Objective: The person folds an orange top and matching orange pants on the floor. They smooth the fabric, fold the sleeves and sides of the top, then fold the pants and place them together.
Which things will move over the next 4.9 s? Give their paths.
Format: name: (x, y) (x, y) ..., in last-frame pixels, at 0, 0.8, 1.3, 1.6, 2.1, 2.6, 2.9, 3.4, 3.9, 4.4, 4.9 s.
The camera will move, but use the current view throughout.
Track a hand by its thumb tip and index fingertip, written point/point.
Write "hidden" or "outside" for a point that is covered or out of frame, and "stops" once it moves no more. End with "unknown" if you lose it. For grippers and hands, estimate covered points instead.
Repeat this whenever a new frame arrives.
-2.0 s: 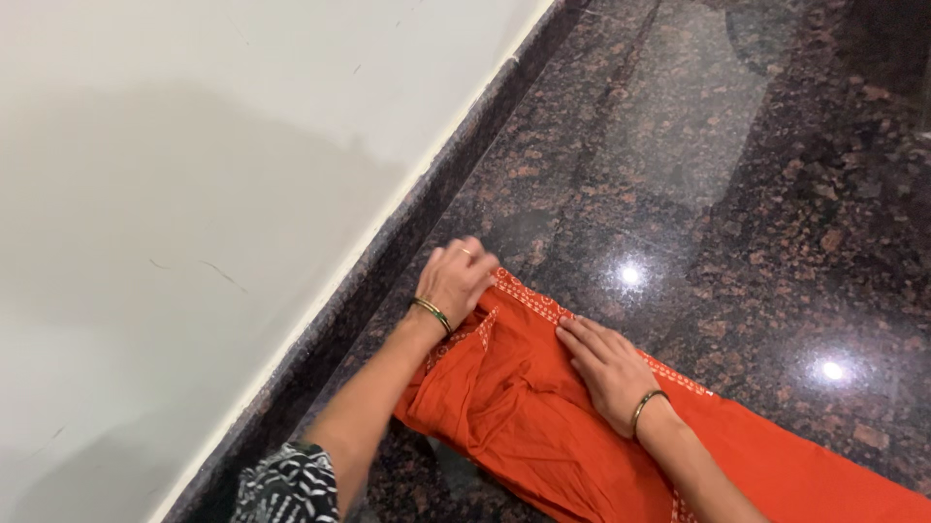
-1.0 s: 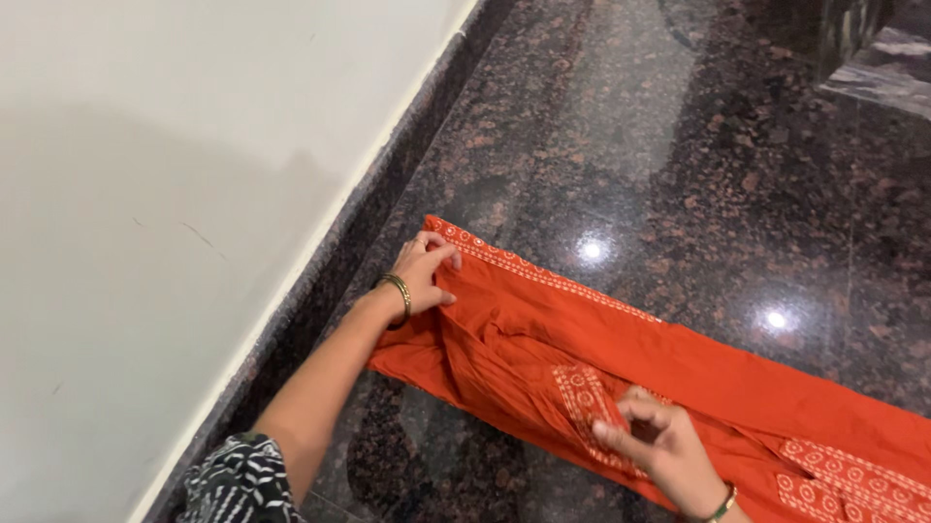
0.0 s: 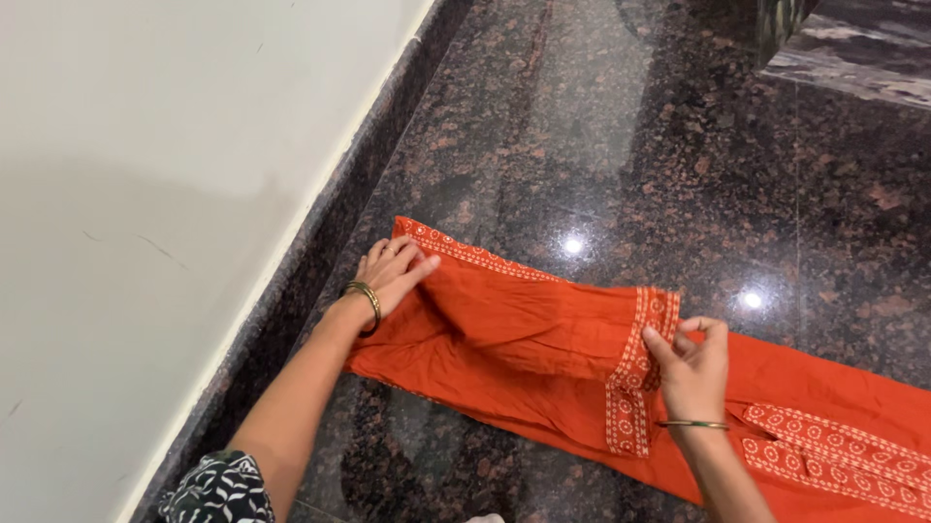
orange top with white patterned trim: (684, 400) (700, 394) (700, 394) (700, 394) (713, 376) (749, 419) (762, 410) (633, 372) (622, 371) (752, 407) (606, 371)
left hand: (432, 264)/(419, 254) (499, 300)/(484, 250) (566, 344)/(563, 291) (571, 338)/(573, 285) (721, 409)/(742, 351) (662, 342)/(651, 311) (482, 269)/(519, 283) (535, 312)/(506, 296) (508, 323)/(513, 284) (662, 419)/(664, 365) (504, 297)/(530, 304)
right hand: (649, 327)/(671, 319) (607, 351)/(636, 318) (760, 405)/(816, 381) outside outside outside (840, 344)/(824, 331) (567, 339)/(573, 310) (813, 418)/(858, 424) outside (537, 323)/(545, 309)

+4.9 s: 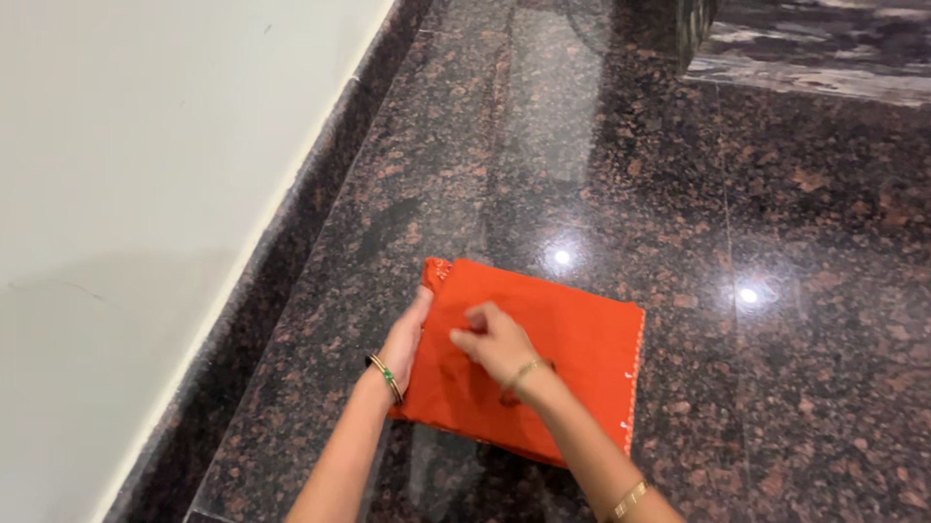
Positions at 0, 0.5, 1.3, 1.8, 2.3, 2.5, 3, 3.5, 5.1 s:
orange top with white patterned trim: (524, 363) (498, 358) (630, 278) (576, 345) (603, 374) (608, 376) (600, 315) (601, 316) (703, 338)
left hand: (429, 303)/(459, 308) (422, 326)/(405, 285) (476, 229)/(556, 243) (521, 377)/(491, 320) (516, 320)/(519, 283) (522, 312)/(523, 291) (530, 363)/(510, 356) (528, 364)/(507, 373) (730, 458)/(774, 399)
right hand: (458, 324)/(467, 310) (559, 379)/(584, 337) (640, 390)/(581, 324) (625, 396)/(645, 355) (647, 426)/(664, 412) (706, 418)/(700, 440) (674, 374)/(679, 375) (679, 395)/(680, 412) outside

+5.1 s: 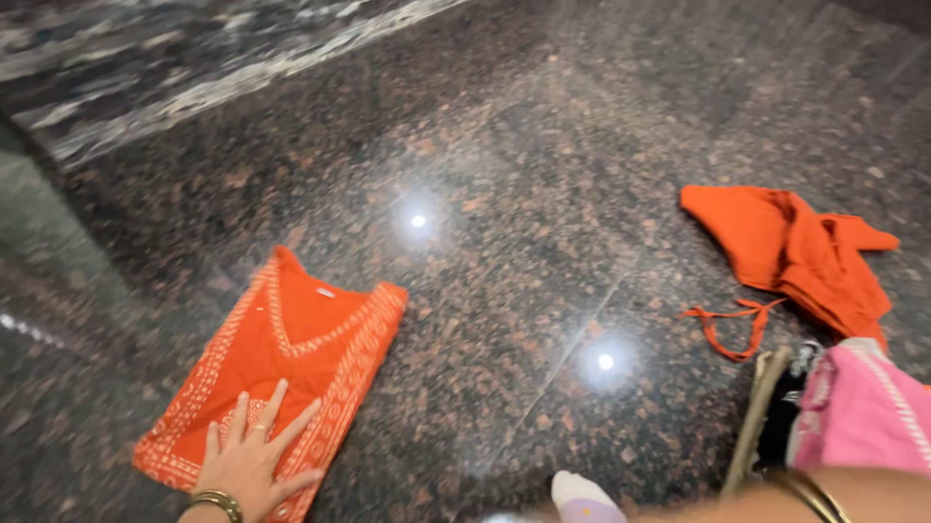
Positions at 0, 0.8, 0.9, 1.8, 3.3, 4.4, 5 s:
orange top with white patterned trim: (276, 392) (276, 342) stops
orange drawstring pants: (797, 254) (812, 259) (804, 259) (257, 131) (262, 243) (75, 267) (159, 241)
left hand: (324, 471)/(314, 400) (428, 402)/(451, 379) (445, 387)/(468, 361) outside (61, 71)/(158, 66) unknown
right hand: outside (764, 297)/(781, 284) (740, 237)/(750, 226) outside unknown

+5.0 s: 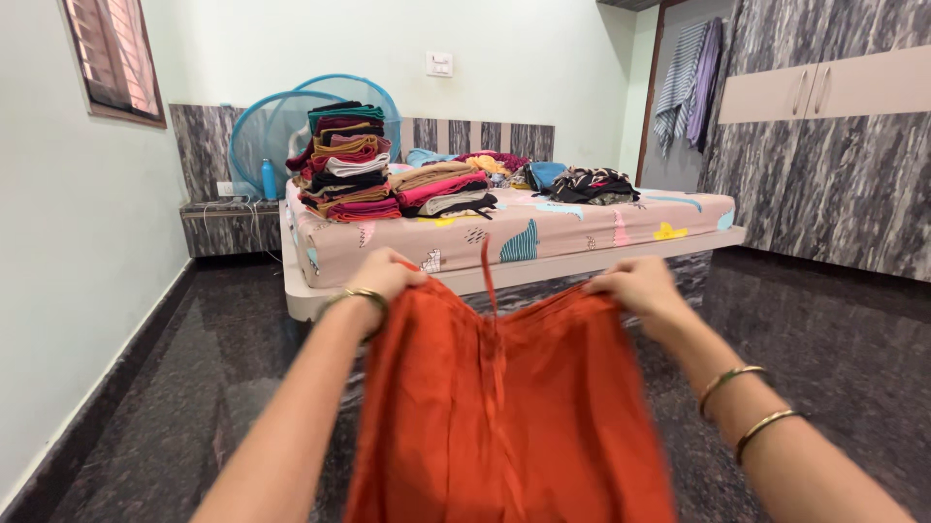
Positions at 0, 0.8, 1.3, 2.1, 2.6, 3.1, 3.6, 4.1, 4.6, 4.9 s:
orange drawstring pants: (506, 429) (508, 392) (607, 395) (479, 470) outside outside (477, 507) (479, 453) (509, 458) (471, 457)
left hand: (423, 277)/(413, 267) (505, 262)/(512, 238) (580, 310)/(550, 294) (406, 317)/(425, 313) (265, 398)/(276, 400) (392, 427)/(401, 415) (483, 365)/(508, 367) (440, 446)/(464, 412) (511, 372)/(509, 353) (503, 373)/(502, 363)
right hand: (591, 288)/(600, 290) (523, 257)/(522, 257) (590, 223)/(624, 206) (610, 372)/(620, 387) outside outside (571, 500)/(543, 469) (582, 347)/(574, 322) (512, 349)/(501, 335) (518, 348)/(510, 345)

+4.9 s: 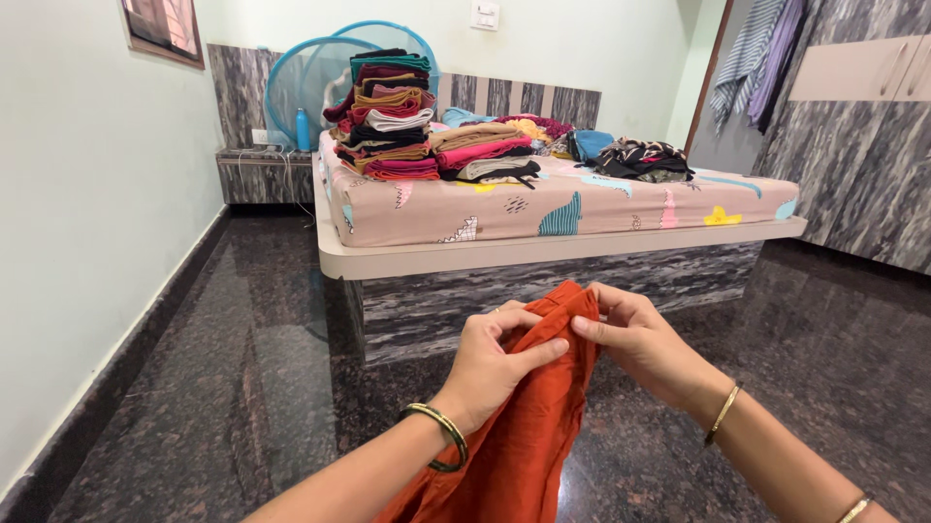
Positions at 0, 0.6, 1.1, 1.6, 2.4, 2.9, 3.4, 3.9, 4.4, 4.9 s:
orange drawstring pants: (516, 436) (568, 386) (654, 392) (686, 391) (500, 367) outside outside outside outside outside
left hand: (560, 348)/(558, 336) (541, 325)/(511, 339) (558, 361)/(567, 347) (600, 441)/(573, 437) (373, 317)/(376, 320) (294, 501)/(279, 505) outside outside outside outside
right hand: (577, 321)/(567, 316) (693, 196)/(685, 187) (768, 152)/(755, 153) (852, 139)/(833, 145) (767, 268)/(794, 266) (616, 496)/(607, 495) outside/(599, 509) outside outside outside

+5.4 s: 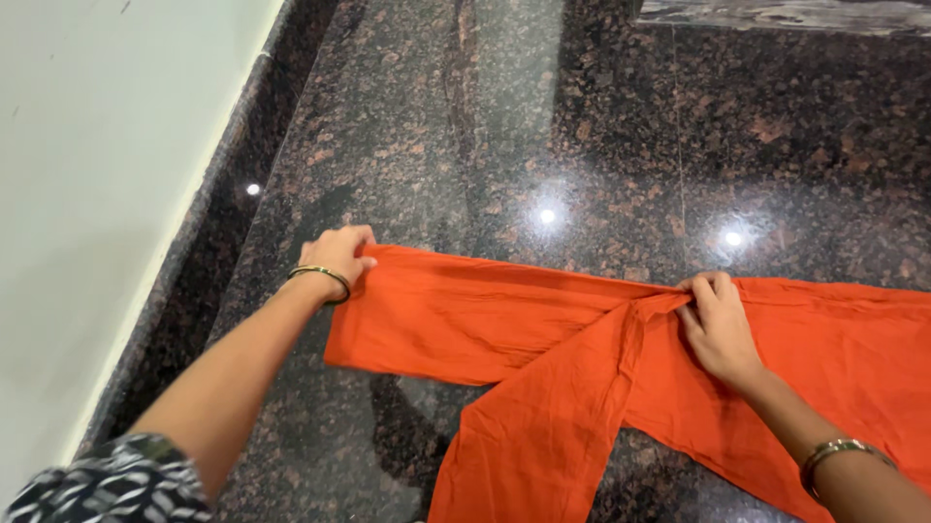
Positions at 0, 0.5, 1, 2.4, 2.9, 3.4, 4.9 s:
orange drawstring pants: (662, 363) (667, 359) (667, 352) (601, 350) (574, 340) stops
left hand: (371, 265)/(366, 252) (563, 367)/(578, 351) (506, 428)/(511, 416) (321, 270)/(303, 271) (310, 266)/(285, 243) (625, 497)/(650, 454) (595, 443)/(618, 394)
right hand: (682, 307)/(684, 291) (691, 309)/(694, 289) (680, 298)/(687, 281) (644, 313)/(658, 284) (633, 386)/(632, 336) (696, 502)/(690, 482) (672, 440)/(698, 379)

